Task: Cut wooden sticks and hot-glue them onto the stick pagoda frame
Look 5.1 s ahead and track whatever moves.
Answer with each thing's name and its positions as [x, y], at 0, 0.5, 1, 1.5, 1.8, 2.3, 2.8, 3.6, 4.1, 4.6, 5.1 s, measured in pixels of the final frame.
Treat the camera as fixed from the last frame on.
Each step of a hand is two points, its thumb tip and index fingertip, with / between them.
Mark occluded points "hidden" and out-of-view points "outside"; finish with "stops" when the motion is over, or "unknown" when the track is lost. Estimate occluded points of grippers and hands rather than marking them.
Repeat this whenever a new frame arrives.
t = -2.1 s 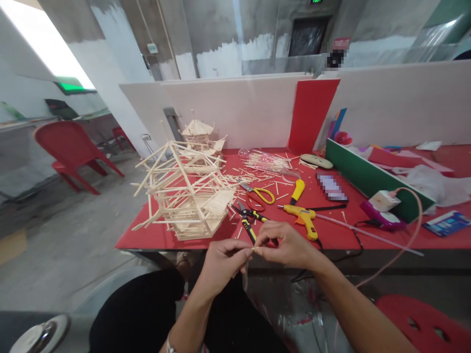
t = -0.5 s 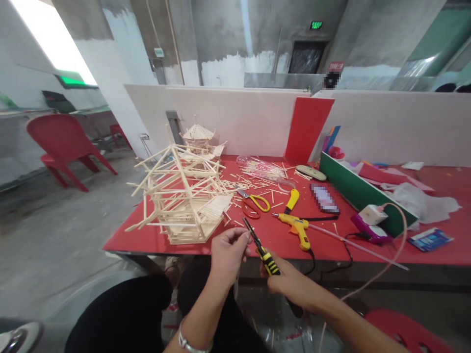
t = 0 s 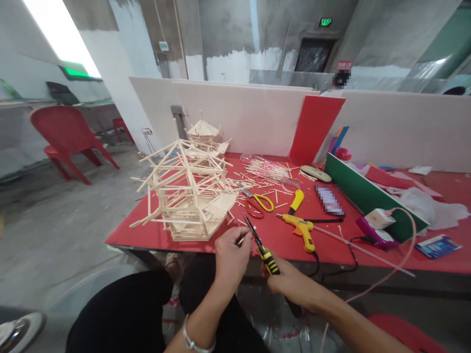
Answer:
yellow and black cutting pliers: [266, 256] [263, 254] [267, 255] [268, 257] [269, 254] [261, 233] [252, 221] stops
short wooden stick: [249, 232] [248, 231] [253, 234] [256, 233] [256, 233] [249, 225] [240, 234] [207, 220] stops
left hand: [251, 233]/[255, 233] [251, 234]/[256, 236] [253, 235]/[256, 251] [255, 234]/[260, 245] [257, 236]/[258, 243] [252, 225]/[254, 228] [241, 233]/[247, 246] [211, 217]/[208, 226] [212, 215]/[208, 228] stops
right hand: [275, 289]/[264, 272] [272, 285]/[265, 269] [279, 290]/[270, 275] [279, 291]/[263, 268] [278, 284]/[260, 255] [264, 249]/[265, 235] [246, 236]/[241, 233] [219, 223]/[214, 219] [220, 224]/[214, 219] [222, 223]/[221, 218] [222, 222]/[221, 219]

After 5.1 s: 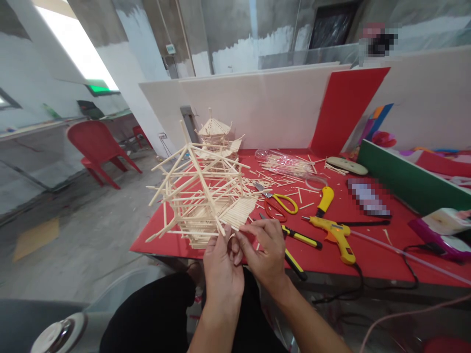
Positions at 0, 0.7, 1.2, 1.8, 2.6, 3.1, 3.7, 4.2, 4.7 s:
yellow hot glue gun: [336, 230] [336, 230] [336, 232] [364, 229] [254, 208] [254, 207] [258, 207] [262, 210] [269, 214]
right hand: [242, 232]/[241, 229] [244, 236]/[244, 229] [340, 247]/[345, 241] [343, 241]/[345, 242] [261, 222]/[266, 210] [262, 221]/[265, 213] [264, 222]/[268, 211] [268, 223]/[272, 214] [278, 226]/[279, 219]

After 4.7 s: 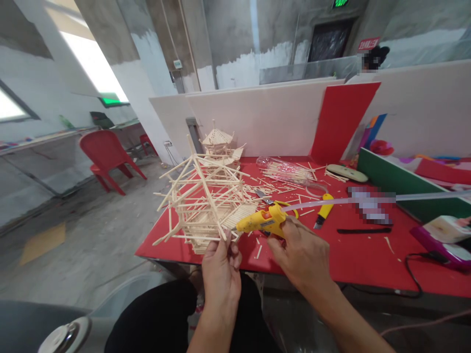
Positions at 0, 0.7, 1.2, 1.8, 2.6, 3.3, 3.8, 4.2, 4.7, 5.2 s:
yellow hot glue gun: [269, 220] [278, 225] [281, 224] [356, 248] [354, 251] stops
left hand: [232, 230]/[226, 236] [234, 230]/[227, 236] [234, 229]/[227, 235] [236, 230]/[227, 235] [238, 232]/[228, 234] [251, 249]/[244, 238] [246, 250]/[241, 243] [219, 250]/[224, 267] [222, 254]/[225, 261] [249, 236]/[247, 238]
right hand: [277, 232]/[278, 224] [285, 236]/[289, 226] [281, 239]/[292, 225] [351, 261]/[357, 265] unknown

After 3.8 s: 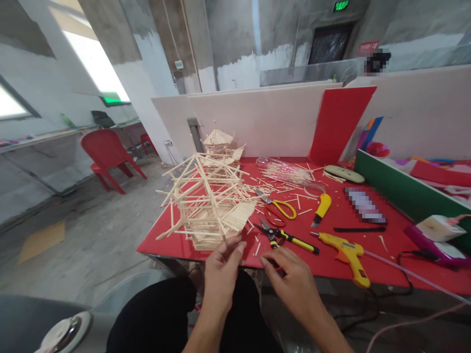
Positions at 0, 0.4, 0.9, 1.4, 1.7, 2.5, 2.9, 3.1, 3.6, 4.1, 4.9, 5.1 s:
short wooden stick: hidden hidden hidden [259, 205] [260, 206] [218, 251] [227, 251] [226, 250] [215, 245] [217, 253] hidden hidden
left hand: [246, 245]/[241, 239] [220, 246]/[223, 262] [222, 249]/[225, 257] [248, 233]/[246, 235] [247, 235]/[246, 237] [218, 248]/[216, 259] [223, 249]/[221, 257] [222, 246]/[220, 256] [214, 238]/[211, 250] [211, 237]/[212, 240] [255, 216]/[252, 221] [254, 217]/[253, 218]
right hand: [265, 260]/[262, 261] [233, 257]/[229, 239] [234, 255]/[227, 241] [253, 211]/[255, 209] [254, 210]/[256, 208] [226, 261]/[220, 257] [236, 257]/[230, 257] [233, 257]/[230, 258] [223, 253]/[220, 250] [227, 263]/[225, 263] [252, 204]/[254, 199] [247, 201]/[248, 196]

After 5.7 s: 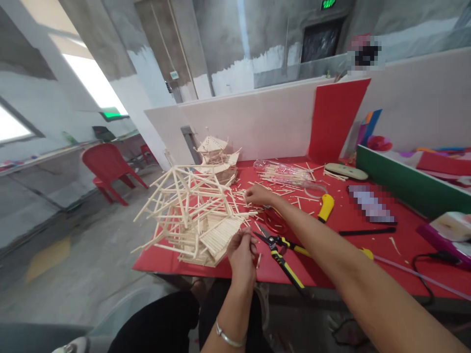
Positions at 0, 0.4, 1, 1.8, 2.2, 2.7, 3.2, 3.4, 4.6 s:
red and yellow scissors: [278, 215] [278, 215] [278, 215] [278, 215] [278, 215] [278, 215] [278, 215] [276, 213] [302, 284]
short wooden stick: hidden [272, 239] [223, 282] [207, 262] [208, 263] [209, 263] [249, 281] [260, 273] [260, 272]
left hand: [251, 229]/[251, 230] [260, 258]/[260, 256] [219, 276]/[219, 277] [207, 257]/[205, 266] [208, 254]/[205, 262] [208, 253]/[206, 260] [250, 281]/[248, 282] [267, 278]/[260, 266] [267, 276]/[271, 273]
right hand: [241, 201]/[241, 199] [271, 251]/[265, 246] [228, 292]/[224, 287] [213, 267]/[210, 267] [216, 274]/[213, 275] [222, 279]/[218, 281] [287, 242]/[286, 238] [286, 226]/[287, 221] [303, 319]/[306, 294]

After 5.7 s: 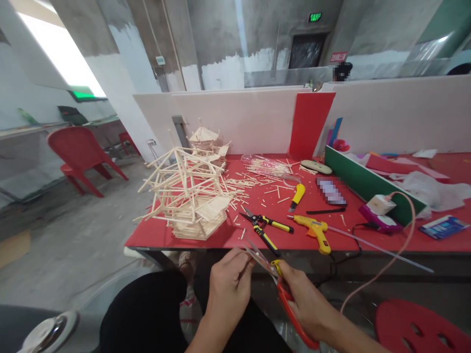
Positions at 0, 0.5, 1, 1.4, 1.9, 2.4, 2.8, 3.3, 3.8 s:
red and yellow scissors: [277, 277] [278, 284] [280, 290] [284, 304] [281, 300] [272, 290] [280, 256] [277, 191] [255, 193]
short wooden stick: [249, 254] [250, 261] [254, 264] [262, 273] [258, 271] [249, 267] [254, 238] [242, 240] [210, 234]
left hand: [256, 263]/[264, 271] [252, 264]/[255, 282] [256, 267]/[257, 284] [262, 273]/[260, 291] [258, 273]/[259, 290] [253, 270]/[255, 289] [255, 240]/[258, 248] [243, 229]/[242, 232] [205, 227]/[204, 234]
right hand: [285, 296]/[279, 288] [287, 306]/[281, 295] [286, 312]/[282, 306] [286, 329]/[286, 326] [283, 324]/[279, 314] [279, 309]/[274, 297] [278, 276]/[280, 273] [267, 188]/[278, 199] [225, 242]/[224, 234]

